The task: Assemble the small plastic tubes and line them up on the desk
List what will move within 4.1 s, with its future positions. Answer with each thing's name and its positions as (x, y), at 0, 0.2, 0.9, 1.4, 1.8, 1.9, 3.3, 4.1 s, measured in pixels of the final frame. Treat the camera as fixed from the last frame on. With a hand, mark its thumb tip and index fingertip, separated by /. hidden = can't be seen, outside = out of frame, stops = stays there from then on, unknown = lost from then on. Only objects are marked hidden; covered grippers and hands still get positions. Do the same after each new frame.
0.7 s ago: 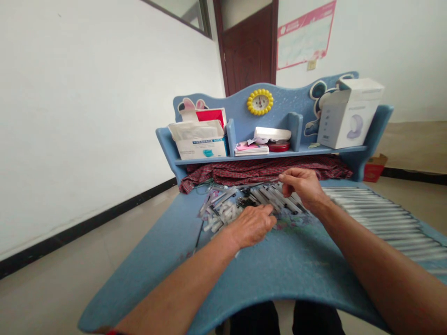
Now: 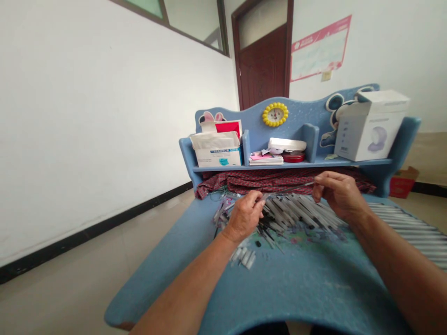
translucent grey pen tube: (263, 197) (263, 197) (263, 200) (268, 200) (260, 197) (261, 197) (270, 205) (269, 207)
thin pen refill: (302, 185) (301, 185) (291, 191) (274, 197) hidden hidden hidden hidden
left hand: (263, 204)/(265, 202) (262, 203)/(264, 201) (262, 206)/(264, 207) (266, 205)/(269, 204) (263, 201)/(267, 189) (262, 201)/(268, 190) (269, 211)/(273, 212) (269, 218)/(273, 217)
right hand: (315, 180)/(318, 184) (313, 181)/(316, 185) (305, 184)/(309, 190) (275, 203)/(273, 210) (268, 225)/(269, 229) (269, 225)/(268, 229) (275, 203)/(278, 200) (275, 211)/(274, 207)

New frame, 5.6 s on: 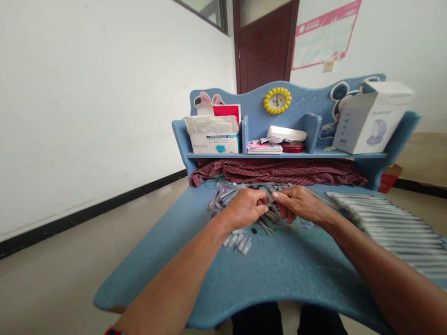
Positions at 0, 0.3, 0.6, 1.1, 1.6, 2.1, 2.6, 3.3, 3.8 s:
translucent grey pen tube: (269, 195) (269, 196) (268, 198) (265, 200) (270, 185) (268, 187) (266, 184) (261, 187) (257, 194)
left hand: (266, 209)/(268, 211) (265, 209)/(268, 211) (265, 208)/(268, 207) (263, 205)/(269, 184) unknown
right hand: (271, 202)/(281, 213) (270, 200)/(280, 213) (268, 198)/(281, 213) (266, 201)/(273, 211) (283, 184)/(288, 194) (281, 186)/(286, 195) (283, 182)/(287, 194) (278, 188)/(282, 201) (268, 201)/(275, 211)

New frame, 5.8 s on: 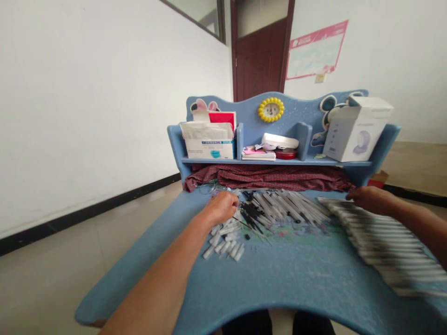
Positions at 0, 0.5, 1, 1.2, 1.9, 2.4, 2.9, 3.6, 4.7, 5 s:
translucent grey pen tube: hidden hidden hidden hidden (262, 198) (266, 239) (266, 233) (264, 212) (246, 207) (253, 212)
thin pen refill: hidden hidden hidden hidden (243, 186) (234, 182) (243, 184) hidden hidden hidden
small black pen tip: hidden hidden hidden hidden hidden hidden hidden hidden (259, 212) (273, 198)
left hand: (233, 209)/(237, 212) (241, 224)/(248, 224) (244, 217)/(247, 221) (245, 202)/(248, 202) (251, 192)/(249, 199) (238, 178)/(237, 182) (251, 187)/(251, 194) (268, 218)/(272, 206) (254, 209)/(256, 207) (258, 217)/(260, 217)

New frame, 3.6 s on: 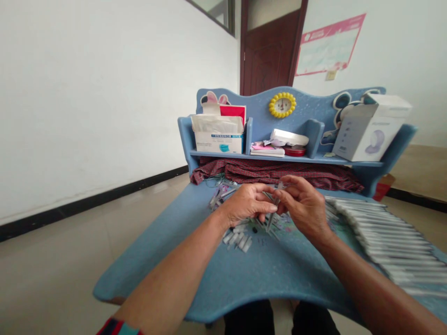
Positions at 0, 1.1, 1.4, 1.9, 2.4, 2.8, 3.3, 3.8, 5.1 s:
translucent grey pen tube: (275, 205) (257, 199) (264, 205) (264, 205) (265, 207) (265, 209) (267, 211) (267, 208) (270, 207)
small black pen tip: hidden (269, 205) (284, 192) (282, 194) (282, 200) (280, 202) hidden hidden hidden
left hand: (279, 211)/(282, 200) (265, 201)/(266, 200) (268, 208)/(270, 209) (265, 211)/(269, 212) (263, 214)/(267, 215) (265, 216)/(267, 218) (263, 219)/(265, 220) (264, 217)/(265, 217) (264, 216)/(265, 215)
right hand: (276, 193)/(281, 182) (268, 208)/(270, 210) (285, 197)/(287, 193) (284, 200)/(284, 194) (282, 205)/(281, 202) (282, 207)/(280, 206) (279, 204)/(285, 218) (279, 196)/(284, 216) (275, 196)/(286, 217)

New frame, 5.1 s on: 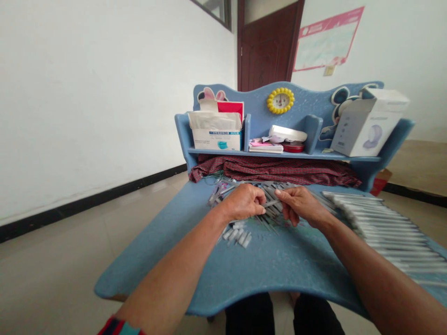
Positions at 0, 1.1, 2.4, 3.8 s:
translucent grey pen tube: (269, 203) (270, 200) (276, 190) (278, 180)
short translucent pen cap: hidden hidden (260, 196) (264, 183)
left hand: (263, 212)/(263, 211) (241, 213)/(242, 212) (263, 200)/(262, 201) (267, 185)/(263, 188)
right hand: (274, 192)/(285, 212) (283, 186)/(286, 191) (292, 178)/(292, 183) (293, 173)/(293, 174)

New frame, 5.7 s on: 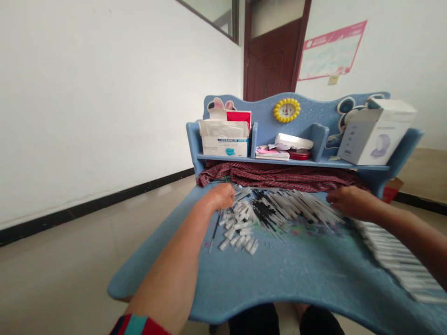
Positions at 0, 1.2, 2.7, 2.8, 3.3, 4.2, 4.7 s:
translucent grey pen tube: hidden hidden hidden hidden (242, 185) (232, 172) (239, 171)
left hand: (228, 204)/(232, 208) (235, 198)/(234, 200) (235, 201)/(234, 205) (233, 202)/(233, 205) (235, 189)/(238, 189) (233, 177)/(231, 175) (243, 179)/(242, 178)
right hand: (334, 201)/(331, 205) (263, 221)/(262, 225) (255, 211)/(255, 215) (254, 212)/(254, 216) (240, 221)/(244, 225) (271, 213)/(276, 226) (271, 211)/(276, 222)

